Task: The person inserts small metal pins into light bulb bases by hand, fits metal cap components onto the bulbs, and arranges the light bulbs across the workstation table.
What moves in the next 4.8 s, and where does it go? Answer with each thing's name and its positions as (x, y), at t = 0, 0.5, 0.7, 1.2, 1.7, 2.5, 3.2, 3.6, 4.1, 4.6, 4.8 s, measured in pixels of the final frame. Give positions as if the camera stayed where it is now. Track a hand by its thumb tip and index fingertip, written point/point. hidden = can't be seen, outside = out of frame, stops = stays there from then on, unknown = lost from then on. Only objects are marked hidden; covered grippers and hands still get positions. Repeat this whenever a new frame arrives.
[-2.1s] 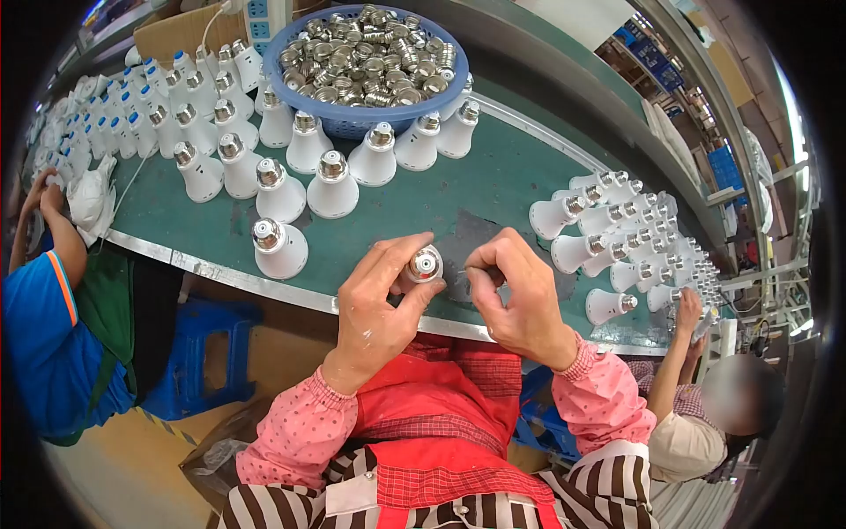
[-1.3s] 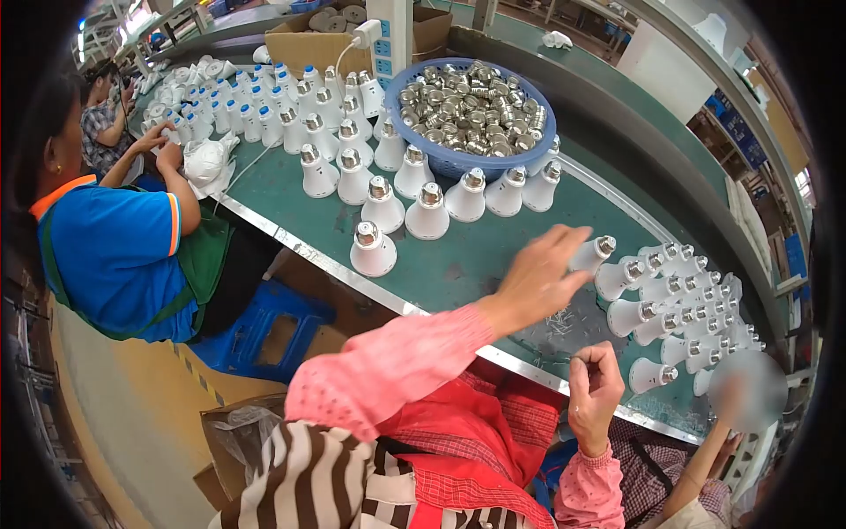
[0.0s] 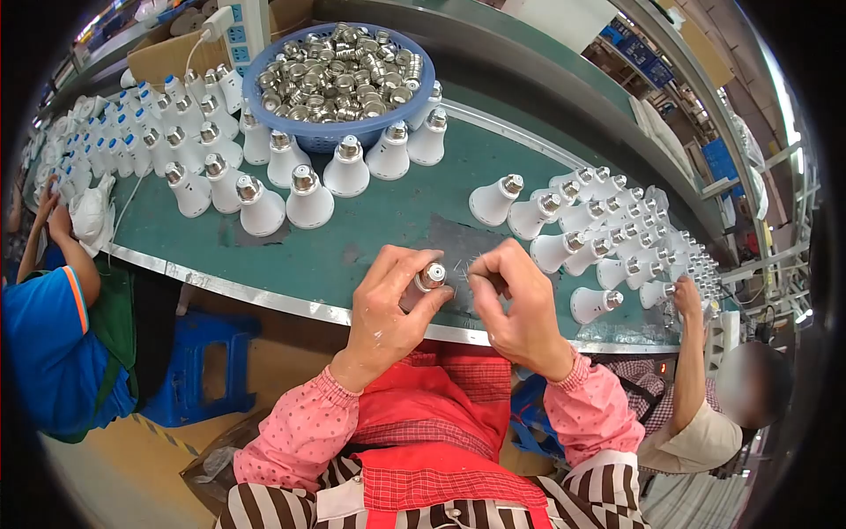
white light bulb: (423, 283) (433, 285) (433, 285) (434, 286) (440, 283) (435, 277) (455, 212) stops
white light bulb: (308, 198) (308, 198) (308, 198) (308, 198) (308, 198) (308, 198) (308, 198) (316, 196) (376, 237) (378, 261) (378, 261)
white light bulb: (346, 168) (346, 168) (346, 168) (346, 168) (346, 168) (346, 168) (346, 168) (346, 168) (409, 206) (410, 220) (410, 220)
white light bulb: (389, 152) (389, 152) (389, 152) (389, 152) (389, 152) (389, 152) (389, 152) (389, 152) (420, 157) (422, 170) (422, 170)
left hand: (441, 294)/(438, 257) (437, 295)/(433, 259) (437, 295)/(430, 258) (437, 296)/(429, 261) (439, 294)/(430, 256) (441, 294)/(430, 258) (419, 211)/(399, 173) (351, 177)/(323, 152) (404, 237)/(386, 191) (213, 143)/(197, 146) (195, 133)/(208, 135)
right hand: (476, 282)/(479, 277) (449, 273)/(446, 265) (448, 283)/(447, 267) (446, 287)/(443, 271) (441, 265)/(446, 263) (445, 258)/(450, 261) (498, 313)/(498, 315) (485, 322)/(485, 320) (480, 327)/(482, 324) stops

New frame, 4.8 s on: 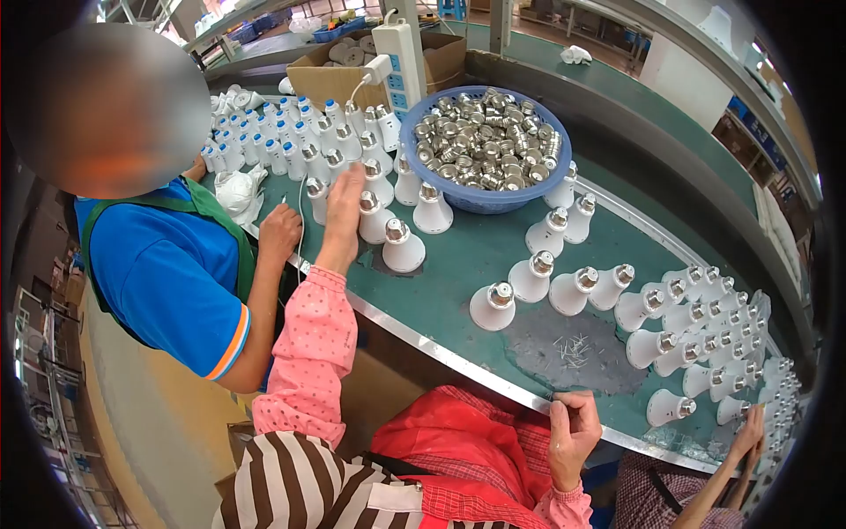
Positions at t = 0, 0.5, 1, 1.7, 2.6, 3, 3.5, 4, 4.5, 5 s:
white light bulb: (609, 286) (609, 286) (609, 286) (609, 286) (609, 286) (613, 270) (684, 261) stops
white light bulb: (572, 291) (572, 291) (572, 291) (572, 291) (572, 291) (572, 291) (572, 291) (589, 288) (644, 259) (662, 267)
white light bulb: (578, 218) (578, 218) (578, 218) (578, 218) (568, 262) (576, 255) stops
white light bulb: (402, 246) (409, 259) (435, 285) (472, 325) stops
white light bulb: (375, 218) (371, 239) (388, 286) (424, 309) stops
white light bulb: (431, 209) (431, 209) (491, 258) (508, 295) stops
white light bulb: (408, 183) (408, 183) (458, 229) (498, 244) stops
white light bulb: (377, 183) (379, 201) (416, 245) (466, 275) stops
left hand: (354, 165)/(365, 167) (358, 152)/(390, 173) (405, 177)/(445, 205) (563, 203)/(556, 192) (605, 270)/(572, 244) (633, 276)/(636, 247) (636, 267)/(653, 219) (616, 294)/(627, 241) (651, 283)/(658, 263) (673, 283)/(670, 246)

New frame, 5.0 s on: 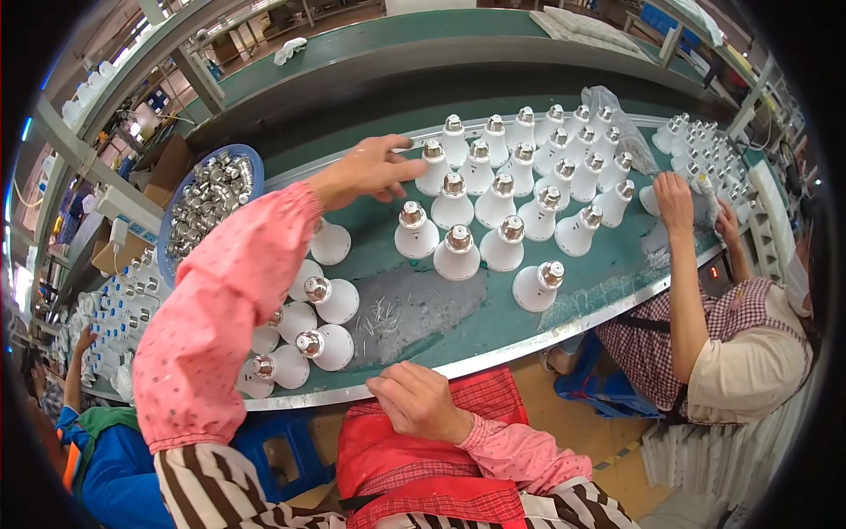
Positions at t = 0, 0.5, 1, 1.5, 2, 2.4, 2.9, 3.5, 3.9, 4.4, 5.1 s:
white light bulb: (415, 231) (424, 219) (434, 206) stops
small metal pins: hidden hidden hidden hidden hidden (392, 362) (377, 369) (375, 380) (387, 374) (383, 388) (374, 390)
left hand: (422, 179)/(410, 147) (425, 235)/(423, 209) (408, 215)/(409, 158) (310, 400)/(306, 384) (355, 394)/(347, 376) (386, 372)/(381, 368) (370, 374)/(364, 377) (372, 386)/(364, 394) (385, 384)/(385, 384) (379, 394)/(374, 402) (374, 392)/(372, 398)
right hand: (383, 392)/(377, 383) (378, 389)/(375, 384) (376, 385)/(374, 382) (414, 324)/(403, 317) (397, 338)/(393, 330) (417, 371)/(404, 364) (393, 370)/(386, 366) (387, 379)/(383, 371) (400, 374)/(389, 370) (398, 386)/(391, 380) (382, 386)/(374, 382)

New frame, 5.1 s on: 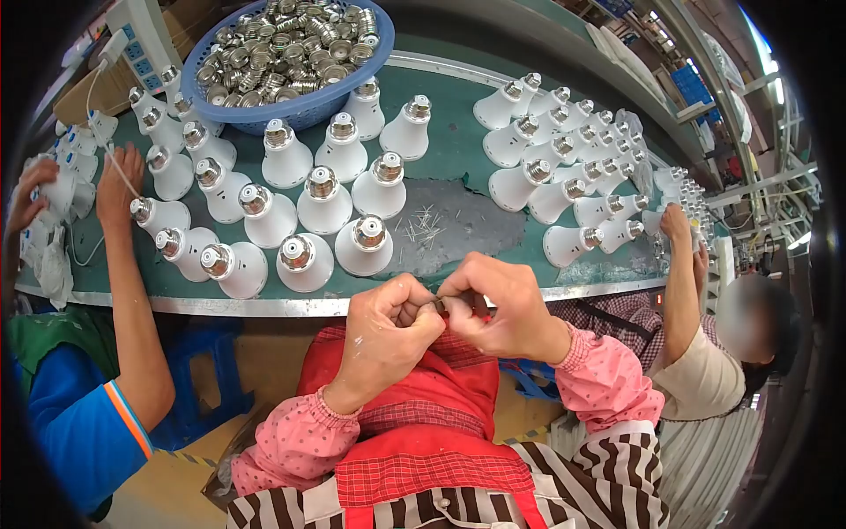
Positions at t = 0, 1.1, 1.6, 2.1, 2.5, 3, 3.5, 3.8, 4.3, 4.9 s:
left hand: (432, 308)/(431, 315) (437, 306)/(438, 311) (440, 313)/(444, 322) (430, 315)/(432, 322) (380, 284)/(350, 238) (377, 258)/(349, 209) (379, 260)/(353, 215) stops
right hand: (453, 301)/(453, 295) (464, 309)/(463, 295) (458, 308)/(459, 300) (452, 309)/(453, 301) (441, 258)/(439, 251) (390, 224)/(377, 214) (393, 241)/(372, 227) (383, 231)/(381, 222) (390, 239)/(374, 226) (368, 223)/(378, 219)

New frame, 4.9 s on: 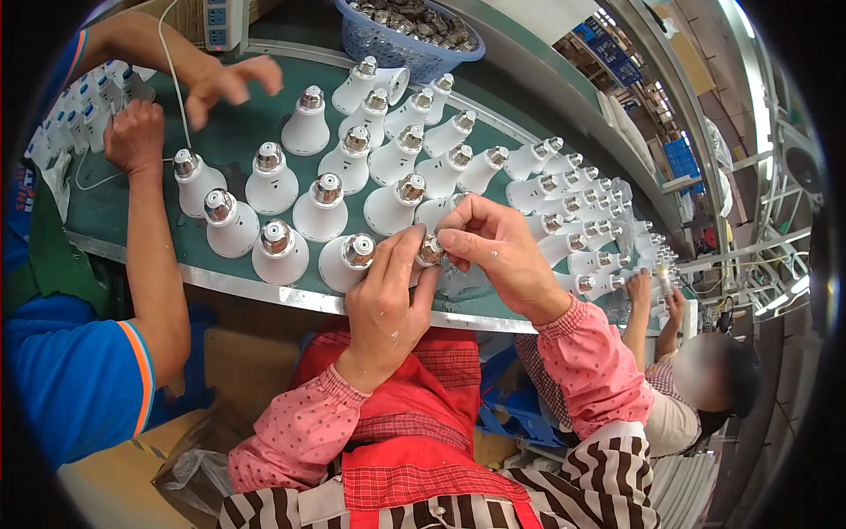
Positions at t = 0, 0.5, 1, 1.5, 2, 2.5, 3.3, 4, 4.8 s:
small metal pins: hidden hidden hidden hidden hidden hidden (484, 308) (473, 322) (477, 324)
left hand: (430, 271)/(420, 227) (429, 272)/(421, 227) (429, 270)/(422, 226) (427, 271)/(423, 230) (421, 263)/(417, 222) (440, 312)/(455, 284) (471, 311)/(474, 307) (466, 326)/(461, 329) (466, 325)/(464, 331)
right hand: (441, 236)/(445, 235) (437, 238)/(443, 233) (446, 233)/(447, 231) (440, 239)/(440, 235) (493, 280)/(495, 271) (481, 308)/(483, 296) (495, 314)/(501, 305) (485, 326)/(491, 318) (487, 323)/(496, 320)

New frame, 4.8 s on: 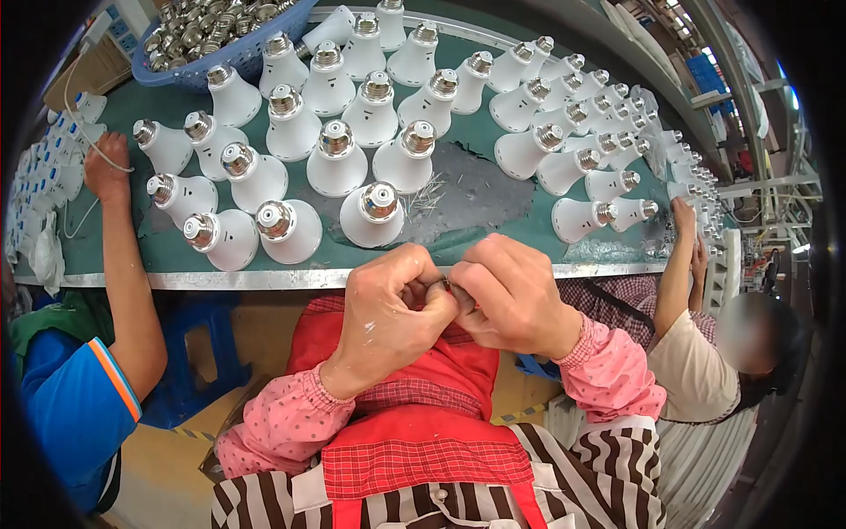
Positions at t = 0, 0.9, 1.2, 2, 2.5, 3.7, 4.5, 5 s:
white light bulb: (371, 214) (371, 214) (371, 214) (371, 214) (371, 214) (419, 141) stops
small metal pins: (446, 283) (426, 288) (439, 288) (441, 290) (436, 290) hidden hidden hidden
left hand: (435, 285)/(429, 294) (419, 294)/(410, 298) (432, 300)/(423, 304) (431, 301)/(427, 306) (429, 298)/(424, 301) (423, 158)/(407, 117) (423, 153)/(409, 126) (422, 155)/(409, 127)
right hand: (461, 281)/(466, 278) (464, 299)/(464, 289) (454, 295)/(455, 284) (451, 296)/(454, 286) (452, 291)/(452, 283) (439, 130)/(441, 116) (431, 122)/(435, 120) (424, 120)/(432, 119)

